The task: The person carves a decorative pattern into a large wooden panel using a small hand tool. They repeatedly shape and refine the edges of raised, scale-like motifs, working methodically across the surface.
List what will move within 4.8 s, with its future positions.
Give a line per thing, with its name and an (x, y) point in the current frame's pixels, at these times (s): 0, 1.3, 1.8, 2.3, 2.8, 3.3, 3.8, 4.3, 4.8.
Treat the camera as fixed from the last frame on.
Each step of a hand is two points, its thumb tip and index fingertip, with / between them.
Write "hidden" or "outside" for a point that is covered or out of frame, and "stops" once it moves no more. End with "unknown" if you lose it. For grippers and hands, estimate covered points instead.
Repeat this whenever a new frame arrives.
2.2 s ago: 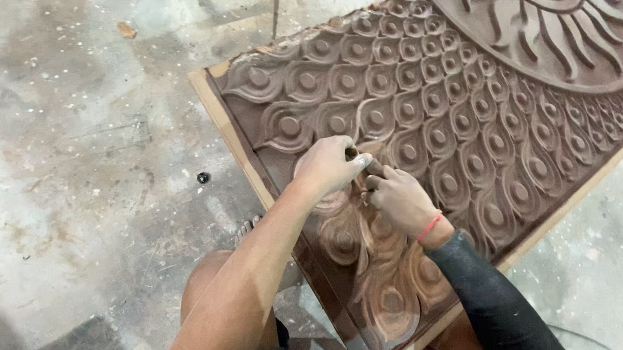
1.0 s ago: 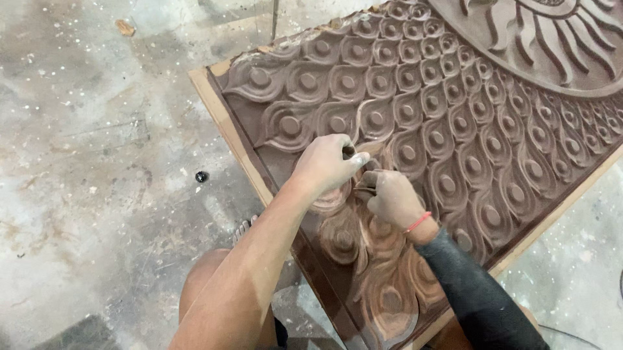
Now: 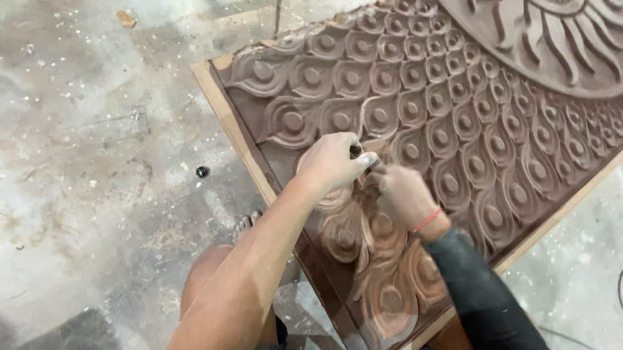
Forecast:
folded tan sandpaper piece: hidden (367, 191) (356, 207) (329, 204) (313, 171) (300, 180) hidden hidden hidden
left hand: (372, 160)/(354, 159) (368, 161)/(348, 160) (361, 151)/(345, 151) (292, 91)/(291, 98) (298, 85)/(299, 99) (299, 86)/(299, 98) (306, 87)/(306, 101) (308, 87)/(304, 100) (317, 93)/(315, 108)
right hand: (384, 193)/(372, 180) (367, 194)/(365, 185) (354, 208)/(353, 203) (336, 207)/(333, 202) (327, 174)/(312, 168) (320, 188)/(297, 184) (326, 174)/(306, 175) (317, 195)/(304, 193) (314, 189)/(298, 183)

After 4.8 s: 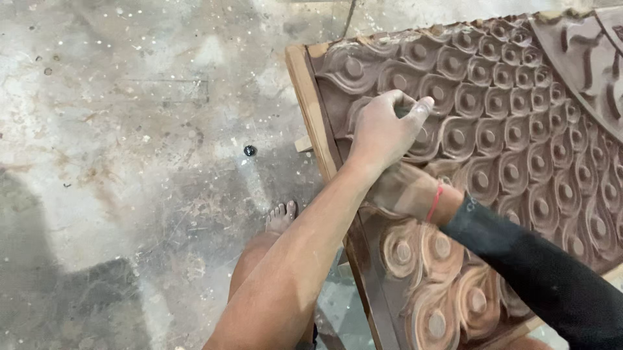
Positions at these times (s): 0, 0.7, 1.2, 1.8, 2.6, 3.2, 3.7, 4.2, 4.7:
left hand: (429, 103)/(414, 117) (431, 107)/(412, 122) (433, 105)/(416, 121) (428, 100)/(412, 115) (437, 110)/(415, 123) (440, 111)/(416, 126) (439, 110)/(415, 129) stops
right hand: (376, 195)/(361, 185) (377, 199)/(375, 188) (380, 194)/(373, 188) (397, 175)/(391, 161) (390, 167)/(377, 149) (383, 168)/(372, 155) (380, 176)/(366, 168) (374, 194)/(357, 181) (379, 202)/(366, 189)

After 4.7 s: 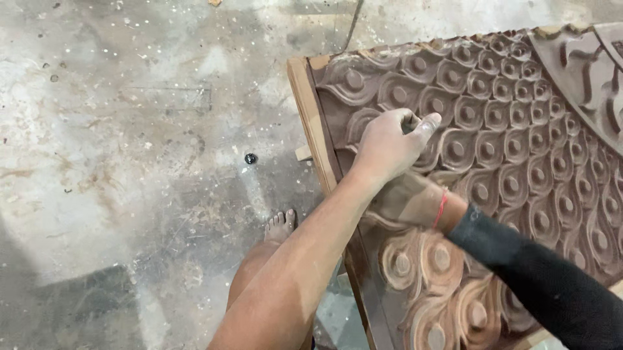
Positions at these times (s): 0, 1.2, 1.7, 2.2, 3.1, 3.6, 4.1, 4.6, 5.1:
folded tan sandpaper piece: hidden hidden hidden hidden hidden hidden hidden (405, 257) (544, 299)
left hand: (439, 115)/(414, 137) (430, 108)/(412, 131) (430, 109)/(412, 129) (431, 109)/(415, 128) (430, 106)/(410, 130) (434, 110)/(413, 132) (437, 111)/(410, 133) (430, 109)/(409, 131) (466, 209)/(440, 204)
right hand: (379, 207)/(365, 194) (426, 159)/(418, 151) (385, 170)/(393, 162) (385, 180)/(384, 174) (399, 166)/(402, 163) (383, 181)/(373, 173) (377, 210)/(358, 200) (417, 266)/(405, 252) (565, 287)/(550, 273)

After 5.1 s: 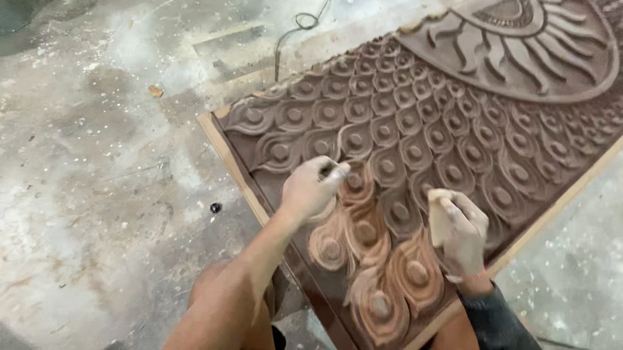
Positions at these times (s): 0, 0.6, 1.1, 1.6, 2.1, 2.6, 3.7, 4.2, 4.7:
folded tan sandpaper piece: (438, 217) (396, 190) (315, 166) (410, 197) (446, 218) (513, 227) (412, 206) (377, 216) (323, 205)
left hand: (345, 170)/(335, 175) (395, 199)/(389, 195) (314, 157)/(315, 155) (406, 200)/(401, 195) (339, 161)/(337, 161) (243, 137)/(245, 141) (319, 129)/(324, 142) (315, 123)/(322, 136) (314, 119)/(322, 135)
right hand: (447, 200)/(434, 194) (414, 198)/(408, 189) (492, 178)/(477, 177) (425, 195)/(418, 183) (450, 202)/(441, 204) (511, 210)/(506, 213) (401, 204)/(407, 204) (366, 219)/(366, 211) (321, 208)/(321, 197)

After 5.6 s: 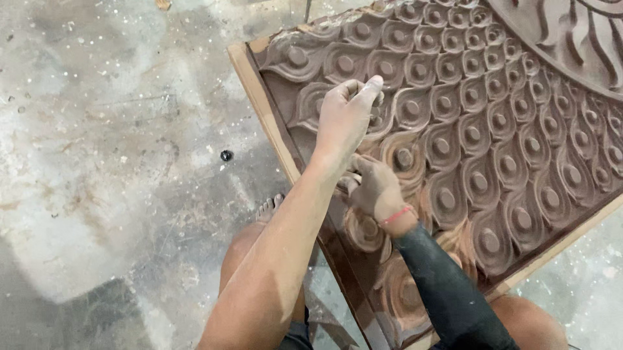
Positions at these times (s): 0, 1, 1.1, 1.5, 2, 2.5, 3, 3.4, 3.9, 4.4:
folded tan sandpaper piece: (351, 177) (373, 175) (376, 171) hidden hidden hidden (411, 198) (399, 193) (395, 188) (388, 186)
left hand: (376, 81)/(377, 105) (397, 85)/(392, 112) (396, 84)/(392, 112) (394, 84)/(391, 113) (398, 83)/(395, 110) (403, 84)/(394, 116) (403, 86)/(398, 114) (406, 90)/(400, 116) (407, 92)/(399, 117) (390, 78)/(390, 105)
right hand: (349, 181)/(352, 171) (380, 173)/(373, 167) (378, 171)/(374, 164) (384, 161)/(382, 163) (388, 157)/(391, 157) (380, 172)/(390, 171) (387, 175)/(389, 174) (379, 175)/(387, 178) (381, 171)/(394, 177) (382, 158)/(396, 158)

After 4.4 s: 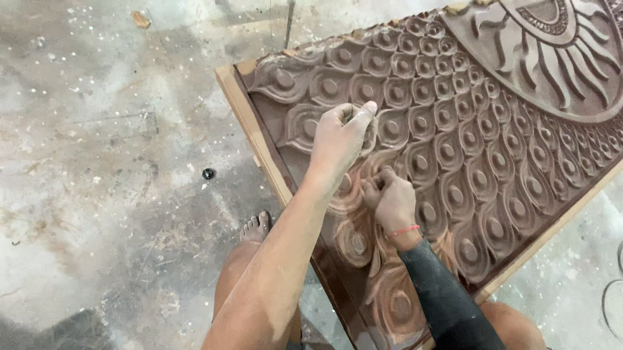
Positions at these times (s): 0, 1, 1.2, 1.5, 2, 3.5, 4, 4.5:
folded tan sandpaper piece: (371, 199) (334, 208) (331, 197) (332, 192) (341, 218) (338, 203) (334, 201) (332, 208)
left hand: (374, 101)/(374, 125) (349, 96)/(353, 116) (356, 101)/(357, 123) (354, 100)/(356, 121) (353, 100)/(354, 123) (356, 100)/(355, 124) stops
right hand: (364, 172)/(376, 173) (327, 179)/(338, 179) (323, 170)/(336, 172) (323, 169)/(335, 169) (321, 193)/(333, 192) (327, 173)/(339, 174) (321, 185)/(329, 177) (320, 194)/(335, 183)

